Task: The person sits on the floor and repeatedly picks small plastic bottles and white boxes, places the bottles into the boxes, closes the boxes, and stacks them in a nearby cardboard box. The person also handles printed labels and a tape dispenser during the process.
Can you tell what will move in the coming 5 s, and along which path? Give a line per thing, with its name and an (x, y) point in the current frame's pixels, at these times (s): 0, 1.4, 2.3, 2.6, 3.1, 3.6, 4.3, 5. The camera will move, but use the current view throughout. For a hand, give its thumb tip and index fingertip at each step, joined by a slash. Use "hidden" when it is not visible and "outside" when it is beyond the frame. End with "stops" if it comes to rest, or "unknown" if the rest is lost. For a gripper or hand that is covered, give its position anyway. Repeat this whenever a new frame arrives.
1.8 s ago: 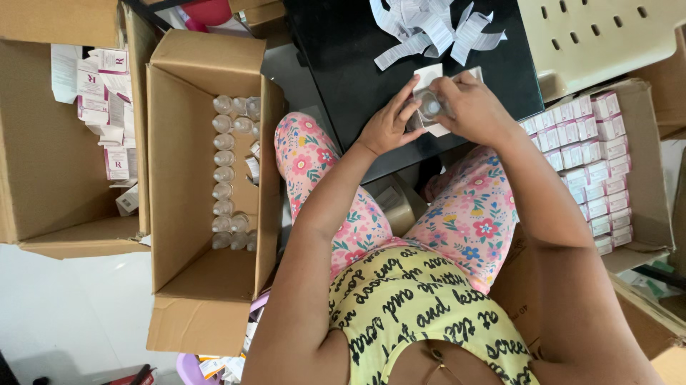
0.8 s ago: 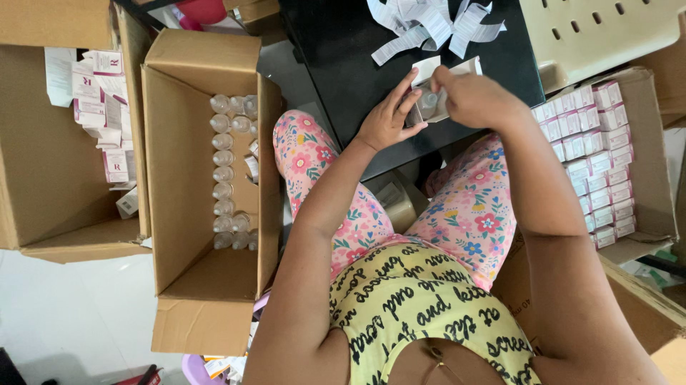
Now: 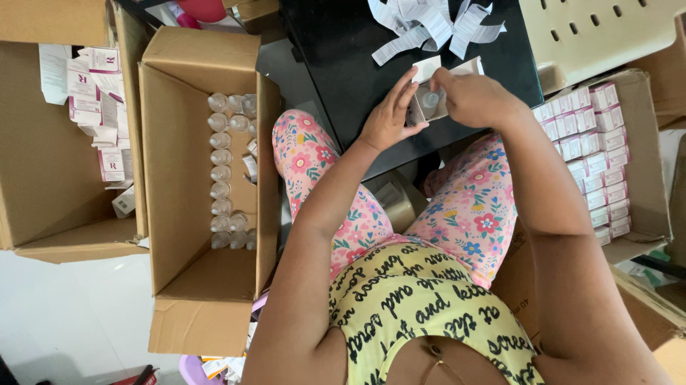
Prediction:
left hand: (426, 126)/(417, 83) (427, 122)/(415, 77) (428, 124)/(418, 80) (428, 125)/(418, 80) (425, 126)/(420, 83) (441, 115)/(431, 87) (433, 117)/(418, 73) (440, 123)/(418, 76)
right hand: (451, 99)/(437, 86) (445, 114)/(435, 86) (433, 107)/(424, 98) (443, 126)/(427, 116) (451, 143)/(429, 123) (481, 96)/(500, 91) (422, 113)/(439, 97) (431, 124)/(444, 106)

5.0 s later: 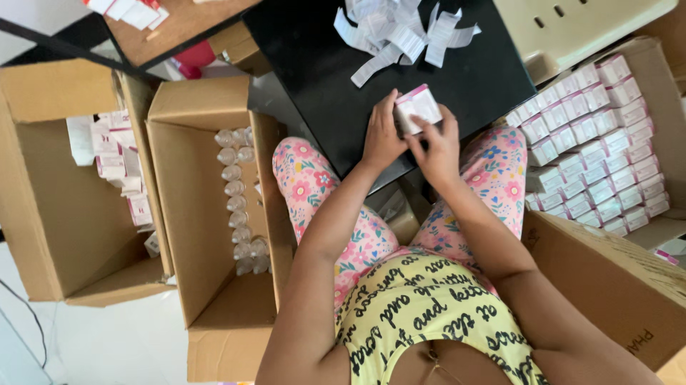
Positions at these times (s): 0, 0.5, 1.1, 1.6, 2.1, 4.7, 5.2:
white and pink product box: (417, 109) (574, 3) (496, 105) stops
left hand: (422, 132)/(392, 90) (417, 106)/(387, 77) (297, 104)/(268, 96) (215, 220)/(213, 223) (244, 214)/(241, 213) unknown
right hand: (412, 135)/(421, 116) (564, 14)/outside (309, 97)/(315, 66) (193, 215)/(178, 202) (207, 247)/(193, 234) (197, 226)/(200, 208) (229, 207)/(218, 190)

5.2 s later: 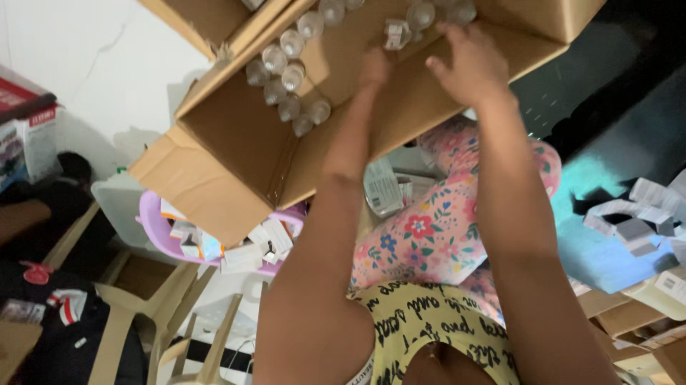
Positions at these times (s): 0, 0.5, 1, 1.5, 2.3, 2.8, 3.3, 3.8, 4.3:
clear plastic bottle: (396, 34) (413, 41) (421, 35) (422, 40) outside (675, 93) (598, 142) stops
clear plastic bottle: hidden hidden hidden outside outside outside (628, 103) stops
large cardboard carton of empty boxes: (209, 16) (209, 16) (209, 16) (209, 16) (209, 16) (209, 16) (209, 16) outside outside
left hand: (394, 45)/(386, 34) (404, 53)/(408, 27) (414, 73)/(409, 28) (416, 16)/outside outside outside outside (332, 3)/outside (329, 41)/(324, 27)
right hand: (432, 63)/(445, 25) (412, 71)/(418, 32) (412, 56)/(422, 14) (423, 44)/(430, 34) outside outside (523, 57)/(537, 39) outside outside

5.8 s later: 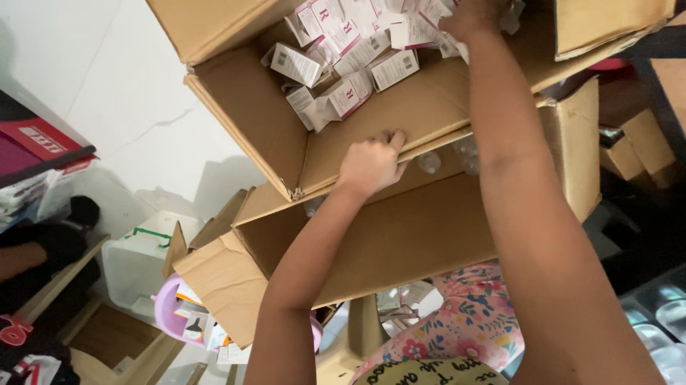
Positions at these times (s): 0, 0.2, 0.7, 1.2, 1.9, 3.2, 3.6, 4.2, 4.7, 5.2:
bunch of empty white boxes: hidden (463, 32) (420, 43) (352, 69) (368, 43) outside outside outside stops
white and pink product box: hidden hidden hidden hidden hidden (645, 325) (629, 322) (649, 327) (632, 339) outside
large cardboard carton of empty boxes: (386, 75) (386, 76) (371, 101) (365, 109) (360, 73) outside stops
left hand: (404, 163)/(396, 137) (404, 162)/(396, 137) (403, 149)/(393, 128) (404, 149)/(392, 131) (404, 144)/(395, 118) (627, 318)/(626, 289) (614, 310)/(616, 290) (616, 324)/(630, 292) (628, 333)/(624, 286) outside/(682, 364)

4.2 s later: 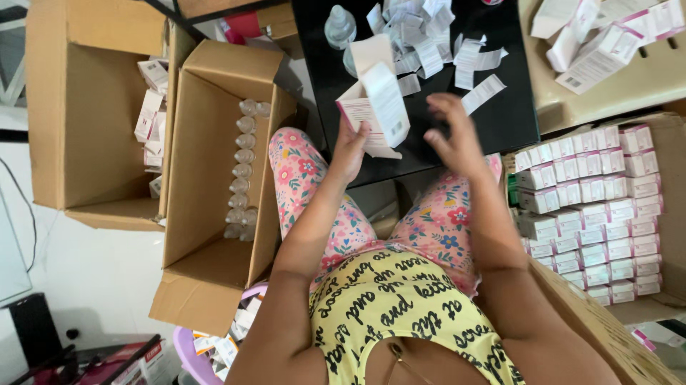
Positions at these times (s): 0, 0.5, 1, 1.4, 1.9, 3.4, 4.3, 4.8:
clear plastic bottle: (353, 61) (353, 61) (353, 61) (353, 61) (353, 61) (353, 61) (353, 61) (348, 87)
white and pink product box: (372, 105) (371, 121) (400, 115) (395, 135) (397, 148) (373, 115) (437, 88) (437, 88)
printed paper label: (482, 94) (482, 94) (482, 94) (482, 94) (482, 94) (474, 108) (505, 108) (392, 131)
left hand: (364, 124)/(358, 103) (355, 122)/(346, 106) (363, 145)/(351, 103) (389, 154)/(380, 120) (395, 162)/(387, 125) (380, 137)/(346, 105) (381, 76)/(350, 47) (363, 94)/(336, 68)
right hand: (430, 134)/(438, 103) (418, 135)/(417, 113) (404, 141)/(424, 87) (444, 125)/(443, 87) (419, 127)/(419, 121) (464, 111)/(507, 99) (518, 102)/(523, 98) (395, 123)/(402, 117)

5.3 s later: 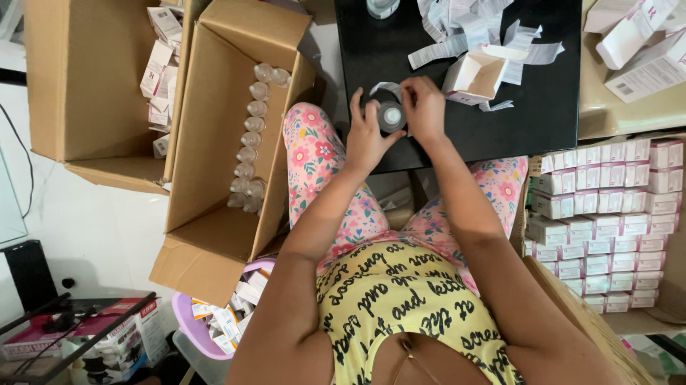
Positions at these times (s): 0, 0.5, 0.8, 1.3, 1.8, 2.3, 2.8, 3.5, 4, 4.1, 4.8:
clear plastic bottle: (390, 115) (394, 114) (396, 112) (435, 111) (480, 108) (504, 78) (494, 100) (464, 129) (459, 127) stops
white and pink product box: (476, 77) (476, 77) (476, 77) (476, 77) (485, 65) (458, 99) (457, 116) stops
printed paper label: (388, 89) (410, 118) (410, 116) (410, 113) (459, 110) (476, 75) (473, 97) hidden hidden hidden hidden
left hand: (403, 134)/(377, 102) (406, 130)/(382, 94) (408, 120)/(376, 93) (391, 90)/(384, 67) (471, 98)/(482, 74) (453, 122)/(444, 97) (453, 140)/(447, 129) (454, 157)/(445, 118) (456, 155)/(445, 112) stops
right hand: (402, 92)/(402, 88) (415, 126)/(410, 105) (391, 135)/(415, 100) (418, 125)/(445, 94) (479, 121)/(473, 94) (479, 96)/(522, 66) (471, 121)/(515, 84) (461, 149)/(479, 106) (454, 149)/(481, 108) (456, 149)/(479, 110) (459, 137)/(464, 117)

